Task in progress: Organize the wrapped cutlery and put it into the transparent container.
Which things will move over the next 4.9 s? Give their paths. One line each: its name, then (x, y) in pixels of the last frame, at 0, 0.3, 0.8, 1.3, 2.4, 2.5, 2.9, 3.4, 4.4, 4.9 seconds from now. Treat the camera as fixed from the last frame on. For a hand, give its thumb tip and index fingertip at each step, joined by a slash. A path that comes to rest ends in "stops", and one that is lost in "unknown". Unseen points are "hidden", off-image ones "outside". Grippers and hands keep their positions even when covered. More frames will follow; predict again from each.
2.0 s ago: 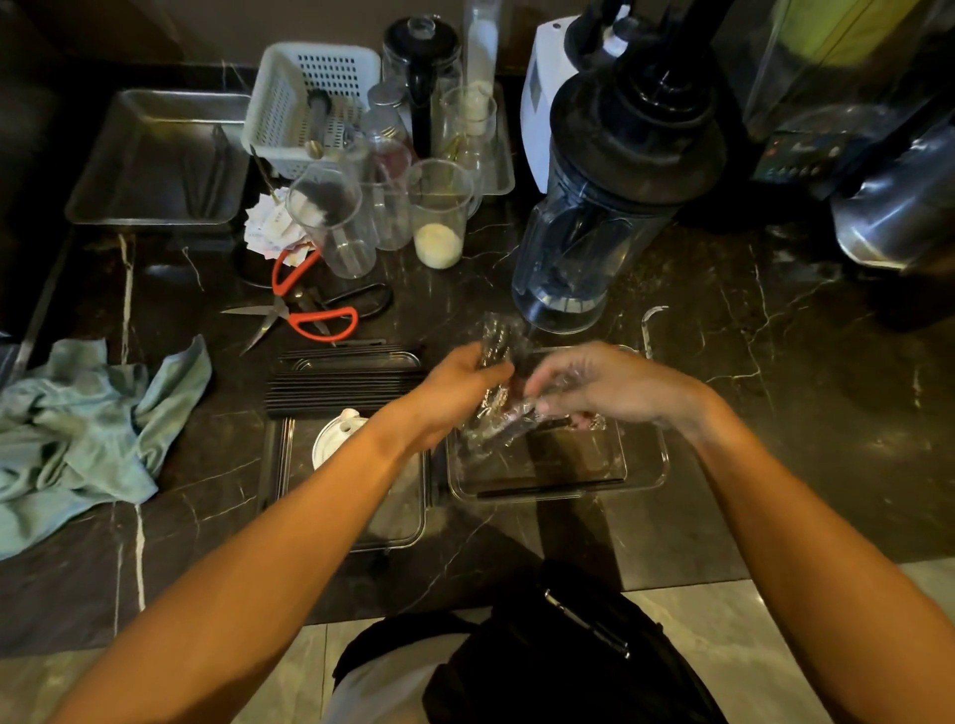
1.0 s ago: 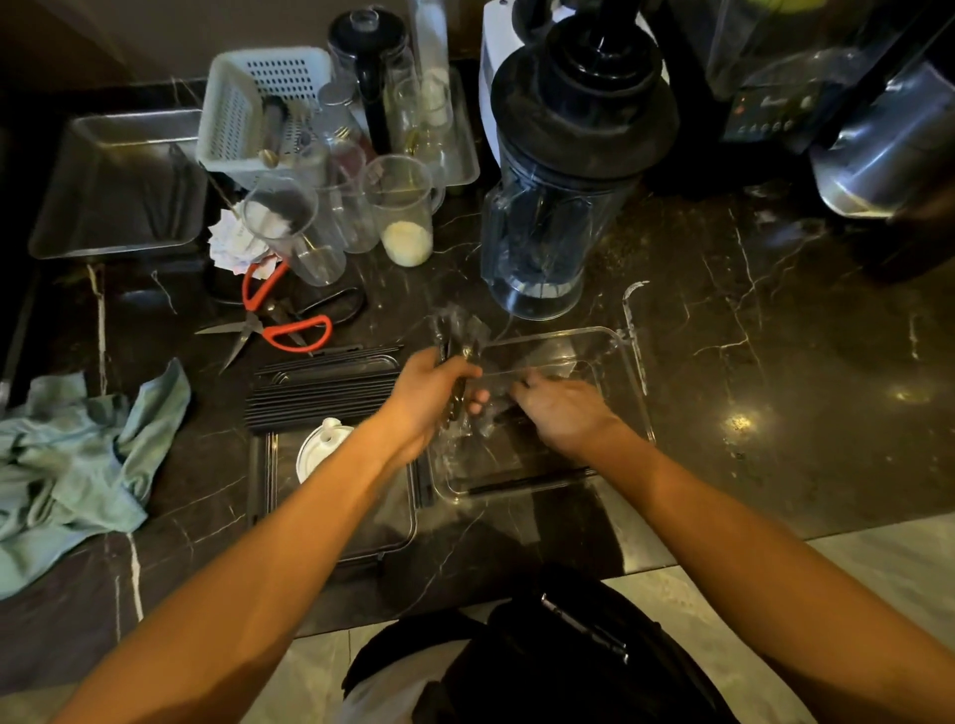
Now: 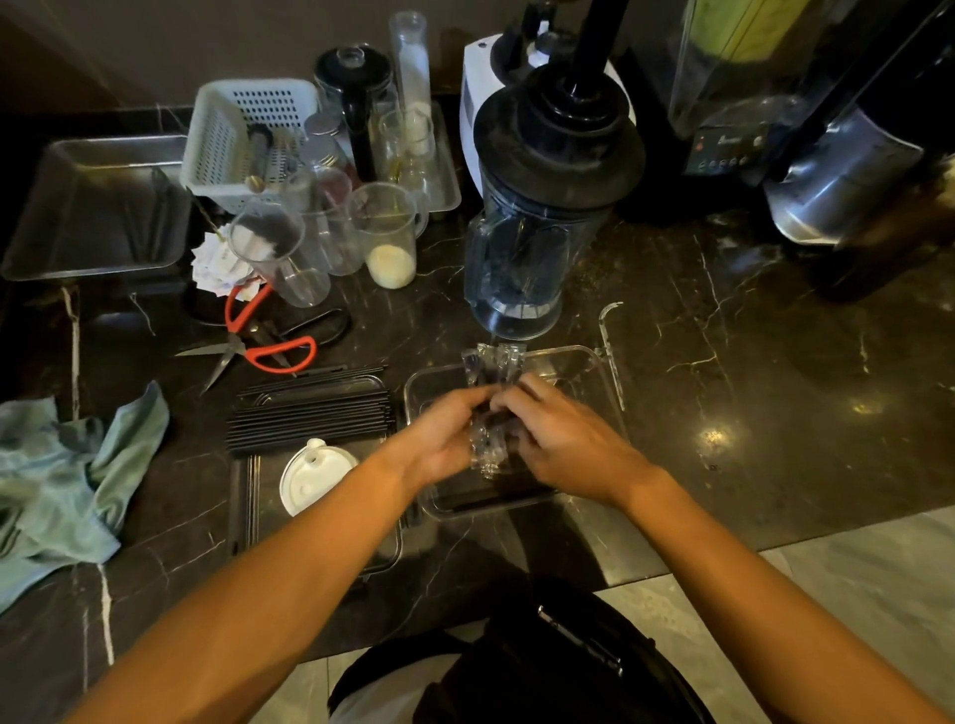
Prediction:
plastic-wrapped black cutlery: (491, 411) (487, 414) (531, 429) (523, 420) (521, 403) (524, 403) (525, 398) stops
bundle of black straws: (309, 422) (309, 422) (309, 422) (309, 422) (309, 422) (309, 422) (309, 422) (309, 422) (334, 419) (339, 419)
left hand: (500, 393)/(525, 399) (499, 398)/(526, 403) (532, 451)/(537, 453) (517, 447)/(519, 405) (491, 426)/(465, 399) (492, 424)/(471, 400) (505, 428)/(487, 393) (392, 377)/(386, 354) (246, 378)/(269, 373) (266, 388)/(271, 372)
right hand: (516, 431)/(490, 414) (526, 447)/(486, 409) (534, 458)/(524, 377) (544, 429)/(537, 398) (548, 440)/(557, 440) (549, 438)/(556, 436) (554, 437)/(559, 439) (429, 375)/(434, 340) (339, 365)/(340, 361) (329, 380)/(332, 363)

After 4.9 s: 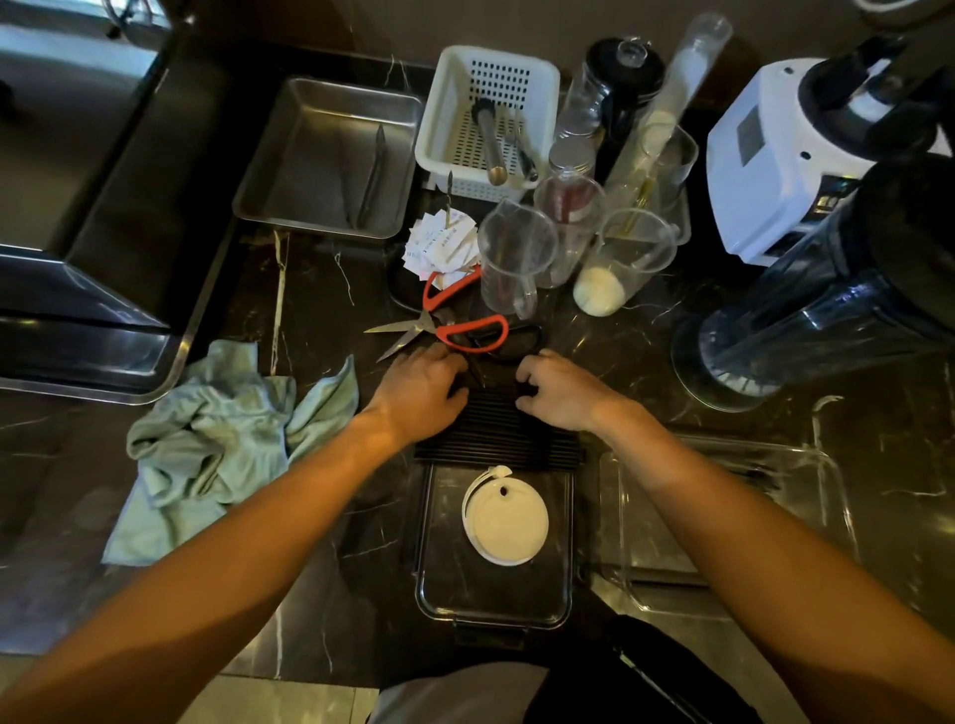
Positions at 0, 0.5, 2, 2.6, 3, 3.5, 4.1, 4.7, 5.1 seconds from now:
bundle of black straws: (497, 433) (496, 433) (496, 415) (681, 468) (705, 533) (699, 557) (719, 562) (734, 583) (734, 583)
left hand: (458, 394)/(459, 375) (459, 405)/(463, 396) (471, 439)/(475, 412) (684, 502)/(680, 470) (710, 562)/(713, 539) (683, 585)/(681, 557) (708, 577)/(703, 545) (710, 535)/(714, 502) (556, 476)/(552, 441)
right hand: (519, 402)/(520, 381) (523, 410)/(524, 399) (535, 437)/(531, 410) (725, 517)/(724, 492) (748, 571)/(737, 559) (760, 592)/(744, 568) (763, 552)/(746, 541) (753, 537)/(753, 551) (638, 458)/(628, 459)

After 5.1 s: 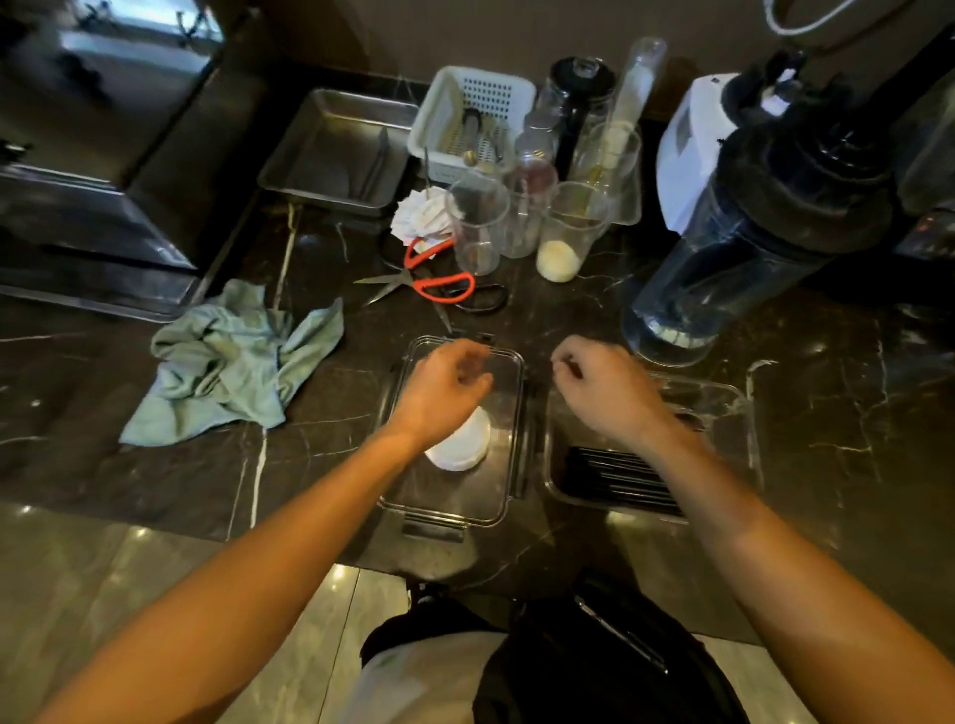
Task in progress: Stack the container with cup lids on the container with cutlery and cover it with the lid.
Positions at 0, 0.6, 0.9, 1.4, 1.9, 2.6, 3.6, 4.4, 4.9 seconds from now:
stack of white cup lids: (460, 439) (444, 438) (443, 416) (621, 378) (613, 420) (587, 423) stops
clear container lid with black clips: (455, 433) (455, 433) (455, 433) (455, 433) (455, 433) (455, 433) (448, 430) (445, 449) (443, 454)
left hand: (489, 381)/(490, 356) (445, 432)/(432, 431) (438, 404)/(431, 396) (601, 367)/(589, 355) (599, 414)/(589, 412) (585, 411)/(575, 391) (410, 415)/(381, 406) (381, 430)/(371, 455) (384, 457)/(367, 474)
right hand: (555, 363)/(549, 367) (450, 424)/(463, 422) (450, 400)/(464, 405) (637, 363)/(641, 373) (631, 403)/(627, 415) (602, 402)/(604, 410) (436, 459)/(448, 392) (432, 516)/(450, 443) (439, 552)/(445, 468)

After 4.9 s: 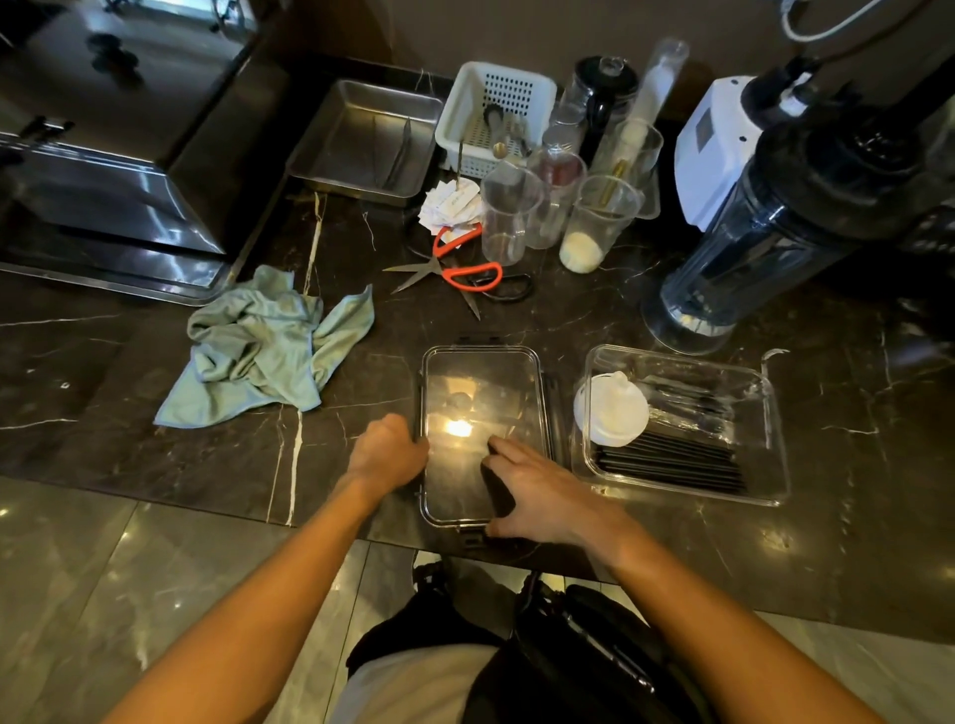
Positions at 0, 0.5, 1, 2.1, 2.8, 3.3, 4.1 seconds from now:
clear container lid with black clips: (482, 436) (485, 376) (652, 378) (684, 425) stops
left hand: (424, 438)/(409, 455) (472, 301)/(491, 312) (567, 301)/(522, 305) (600, 392)/(585, 385) (620, 394)/(615, 365) (702, 402)/(687, 356) (692, 389)/(671, 330)
right hand: (485, 529)/(484, 449) (502, 456)/(501, 419) (778, 388)/(752, 400) (797, 432)/(789, 435) (770, 440)/(760, 449) (733, 513)/(772, 436) (767, 490)/(778, 438)

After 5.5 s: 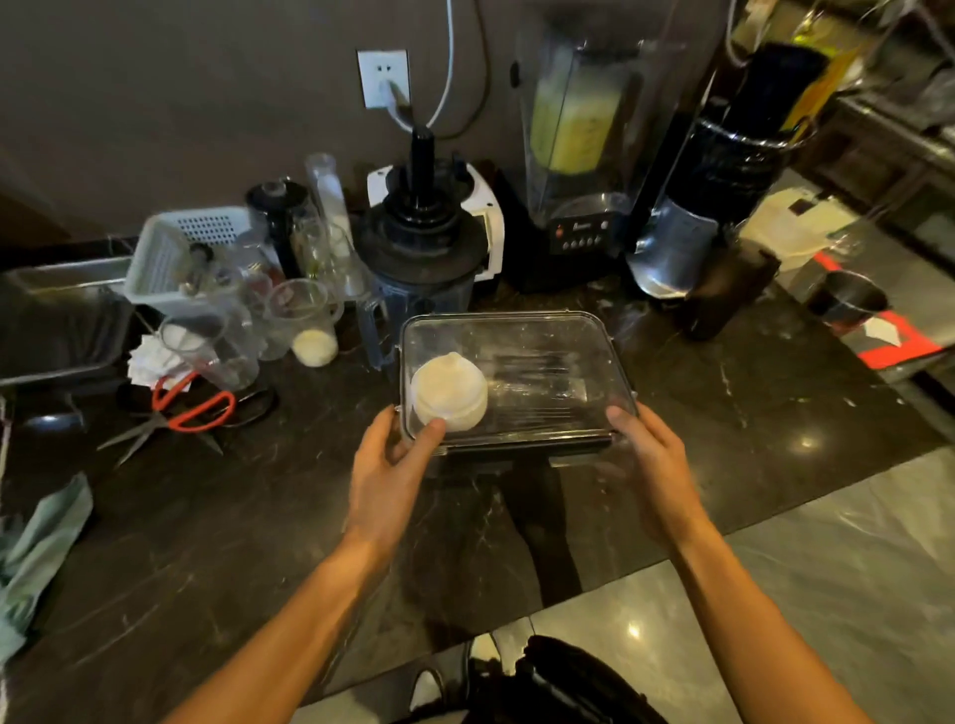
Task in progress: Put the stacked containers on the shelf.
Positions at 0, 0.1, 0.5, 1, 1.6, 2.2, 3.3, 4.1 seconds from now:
clear container lid with black clips: (515, 379) (522, 367) (591, 269) (696, 33) outside outside outside outside
transparent rectangular container: (516, 396) (523, 384) (591, 301) (680, 118) outside outside outside outside
left hand: (441, 426)/(426, 402) (446, 415)/(429, 386) (497, 326)/(469, 287) (570, 178)/(514, 53) outside outside outside outside
right hand: (608, 413)/(598, 399) (624, 394)/(614, 380) (731, 311)/(706, 302) (905, 126)/(831, 148) outside outside outside outside

